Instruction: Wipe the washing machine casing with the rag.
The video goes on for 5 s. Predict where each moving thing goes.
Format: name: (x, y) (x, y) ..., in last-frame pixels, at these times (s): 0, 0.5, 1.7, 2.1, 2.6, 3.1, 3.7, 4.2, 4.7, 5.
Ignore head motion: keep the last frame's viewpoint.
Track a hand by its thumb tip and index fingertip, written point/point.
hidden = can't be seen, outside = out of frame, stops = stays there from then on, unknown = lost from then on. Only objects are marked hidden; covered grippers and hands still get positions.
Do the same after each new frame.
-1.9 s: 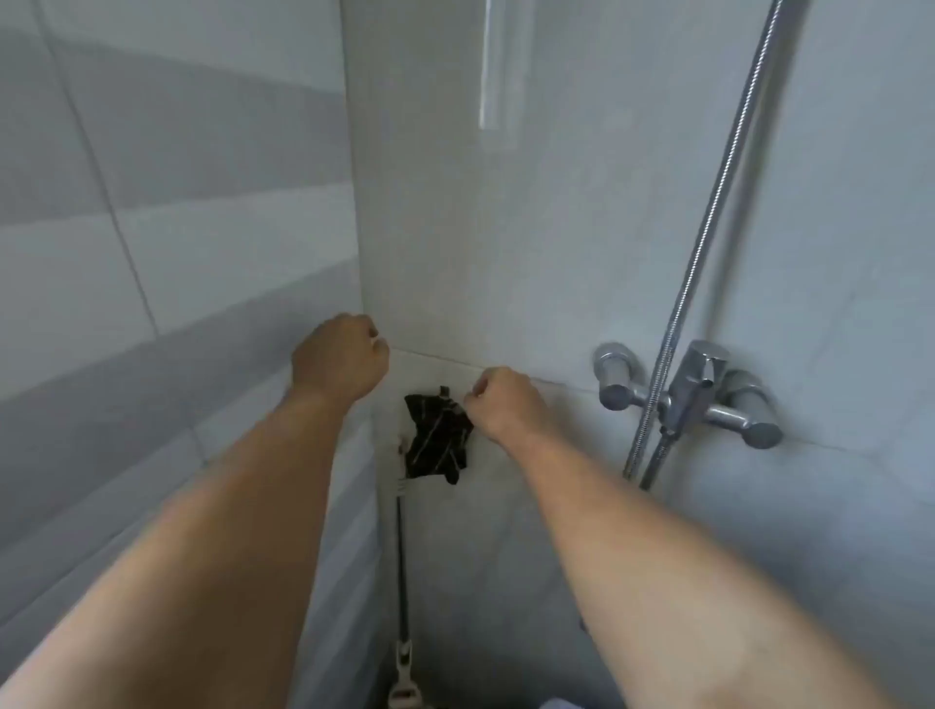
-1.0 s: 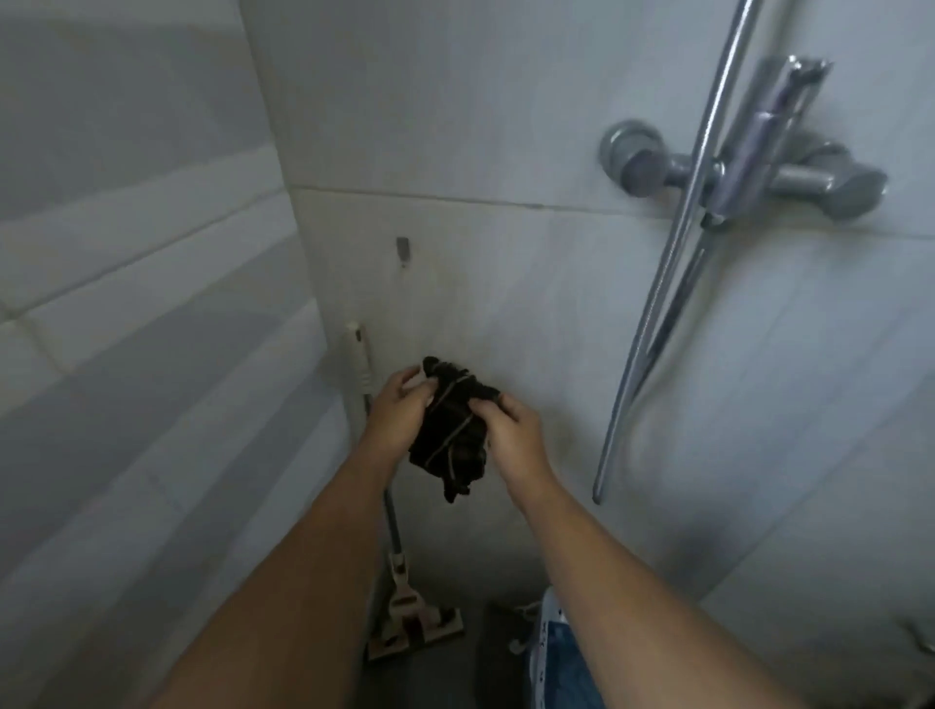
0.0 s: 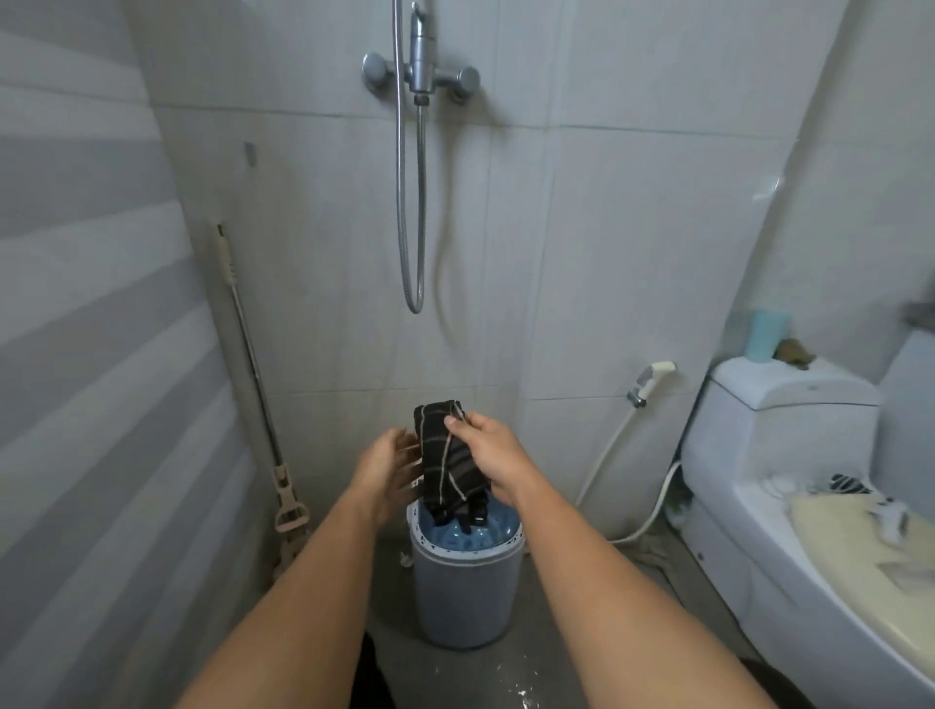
dark checked rag: (449, 465) (468, 473) (453, 538) (446, 476) (420, 455) (424, 450) (426, 445) (429, 447) (430, 463) (444, 441)
left hand: (413, 431)/(429, 441) (446, 426)/(456, 434) (447, 489)/(449, 498) (394, 482)/(401, 487) (404, 509)/(408, 508) (409, 506)/(410, 499) (408, 507)/(409, 490) stops
right hand: (445, 422)/(438, 429) (456, 431)/(463, 421) (458, 510)/(460, 503) (443, 461)/(450, 450) (422, 463)/(426, 452) (426, 458)/(431, 447) (428, 448)/(431, 441) (433, 452)/(432, 444) (435, 473)/(434, 462) (446, 446)/(446, 439)

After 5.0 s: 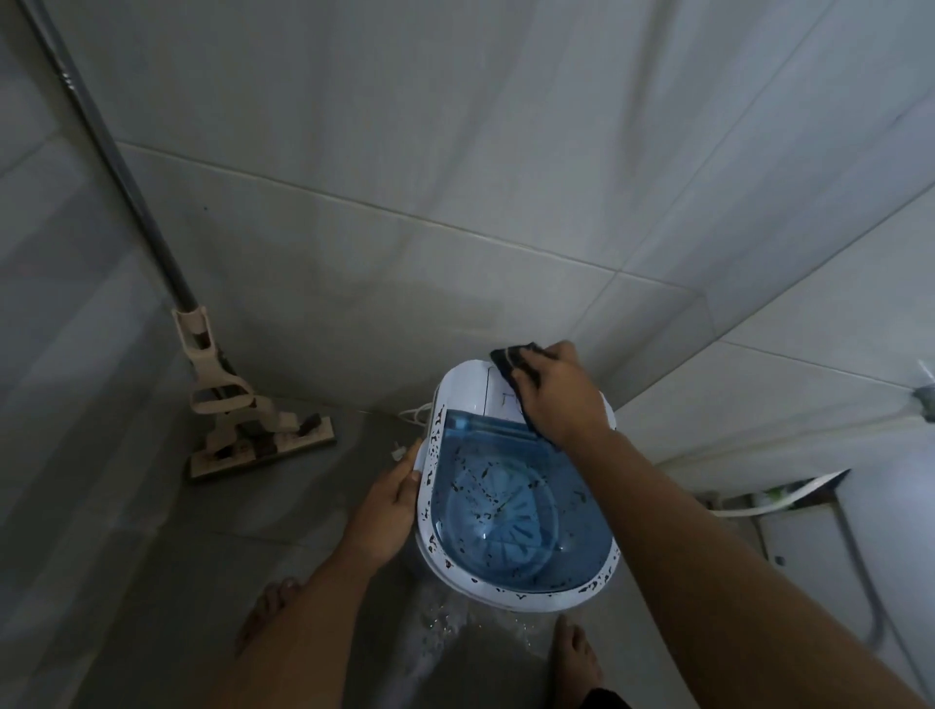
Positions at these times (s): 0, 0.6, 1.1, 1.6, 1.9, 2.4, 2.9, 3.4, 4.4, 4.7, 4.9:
dark checked rag: (514, 361) (498, 410) (440, 411) (476, 390) (590, 399) (576, 410) (571, 429) (584, 425) (604, 395) (570, 420) (599, 401)
right hand: (516, 371)/(518, 353) (526, 435)/(515, 413) (447, 426)/(441, 404) (481, 405)/(476, 377) (590, 401)/(595, 383) (576, 429)/(576, 400) (575, 449)/(572, 419) (588, 442)/(589, 415) (607, 406)/(611, 381) (565, 444)/(563, 415) (603, 399)/(605, 377)

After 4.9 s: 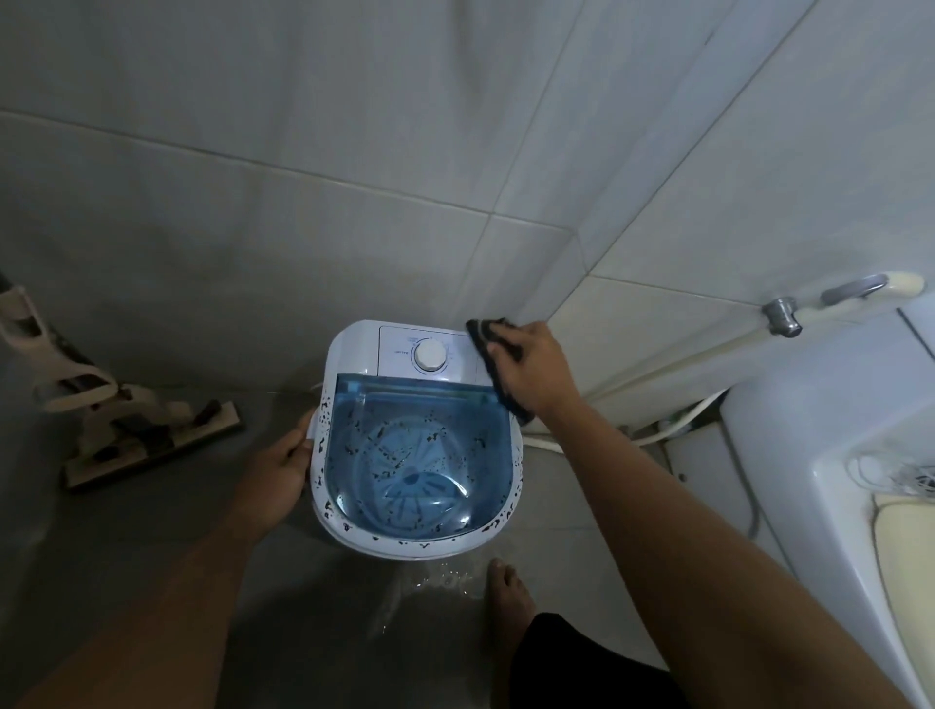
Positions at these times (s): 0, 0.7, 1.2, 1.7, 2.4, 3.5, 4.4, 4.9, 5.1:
dark checked rag: (491, 348) (485, 353) (501, 355) (499, 354) (476, 379) (516, 387) (514, 391) (517, 405) (519, 412)
right hand: (493, 345)/(495, 324) (486, 366)/(485, 342) (512, 357)/(512, 343) (501, 366)/(504, 343) (487, 408)/(473, 375) (518, 376)/(518, 363) (517, 393)/(521, 380) (522, 417)/(525, 401) (525, 421)/(526, 405)

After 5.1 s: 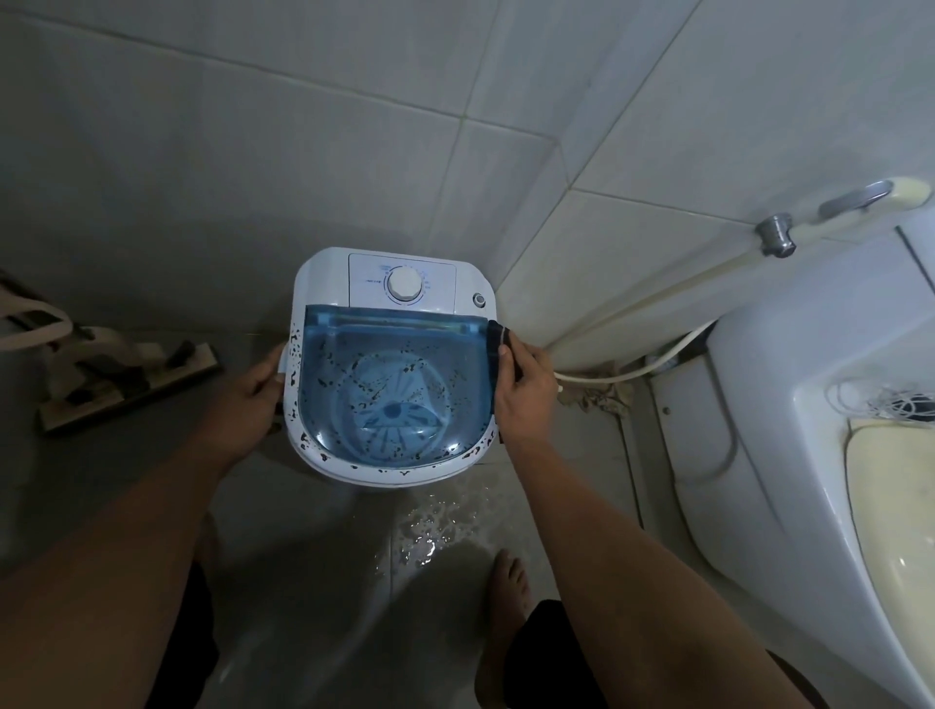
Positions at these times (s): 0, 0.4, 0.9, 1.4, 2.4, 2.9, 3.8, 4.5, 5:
dark checked rag: (498, 342) (500, 339) (501, 393) (495, 428) (456, 486) (412, 498) (373, 484) (344, 495) (350, 477)
right hand: (505, 351)/(507, 335) (497, 344)/(499, 330) (502, 389)/(509, 372) (497, 420)/(516, 404) (459, 495)/(473, 464) (411, 510)/(425, 473) (378, 504)/(384, 466) (349, 517)/(350, 481) (358, 497)/(358, 463)

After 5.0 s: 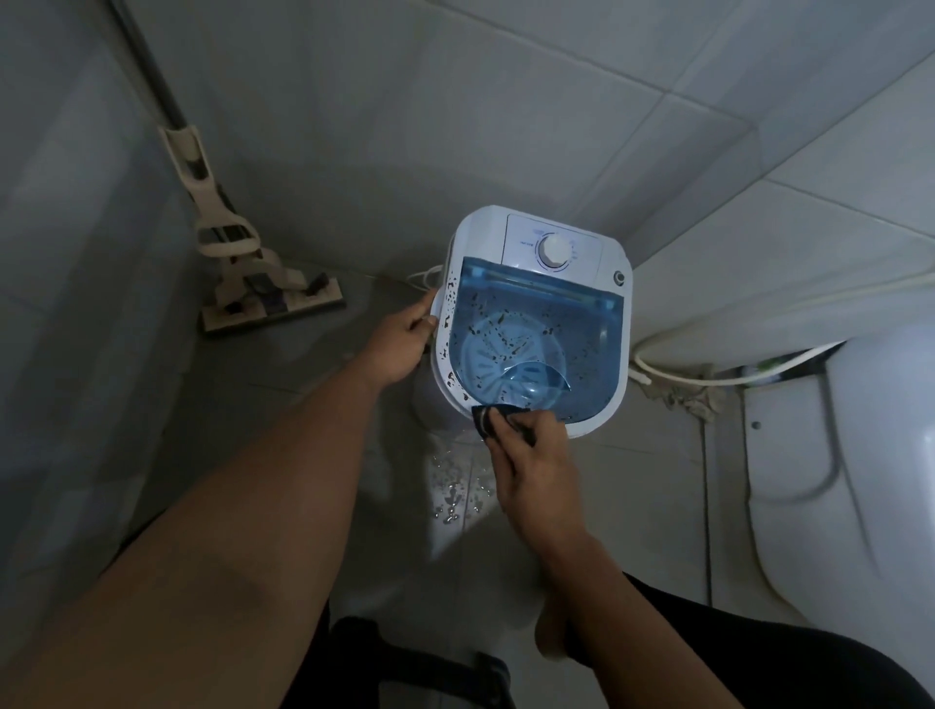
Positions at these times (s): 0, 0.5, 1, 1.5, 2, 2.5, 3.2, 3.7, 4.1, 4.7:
dark checked rag: (491, 420) (438, 372) (445, 314) (459, 243) (454, 306) (453, 288) (481, 203) (485, 231) (476, 351) (452, 292)
right hand: (496, 438)/(499, 408) (442, 388)/(442, 366) (462, 322)/(451, 306) (473, 242)/(468, 228) (461, 308)/(442, 296) (455, 291)/(438, 280) (482, 205)/(480, 188) (492, 243)/(482, 222) (489, 361)/(470, 338) (464, 305)/(452, 286)

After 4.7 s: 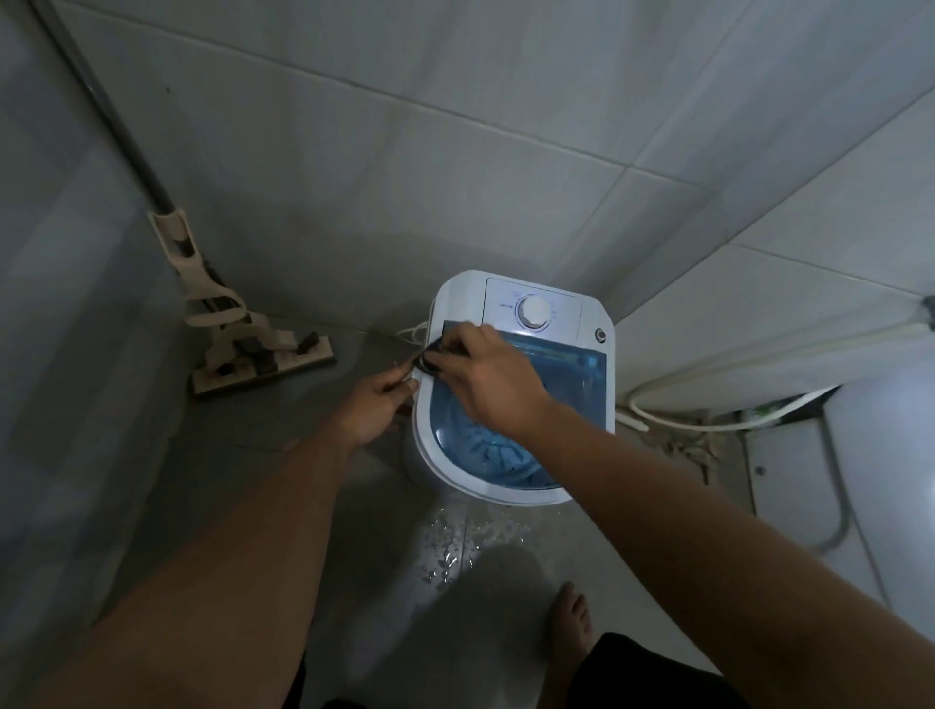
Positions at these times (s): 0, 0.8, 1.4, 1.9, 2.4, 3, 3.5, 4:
dark checked rag: (431, 358) (473, 387) (530, 408) (574, 442) (532, 447) (471, 464) (568, 505) (600, 475)
right hand: (443, 370)/(430, 351) (483, 406)/(473, 382) (534, 420)/(528, 397) (578, 462)/(577, 436) (543, 462)/(540, 434) (480, 455)/(477, 427) (589, 486)/(616, 466) (623, 454)/(633, 433)

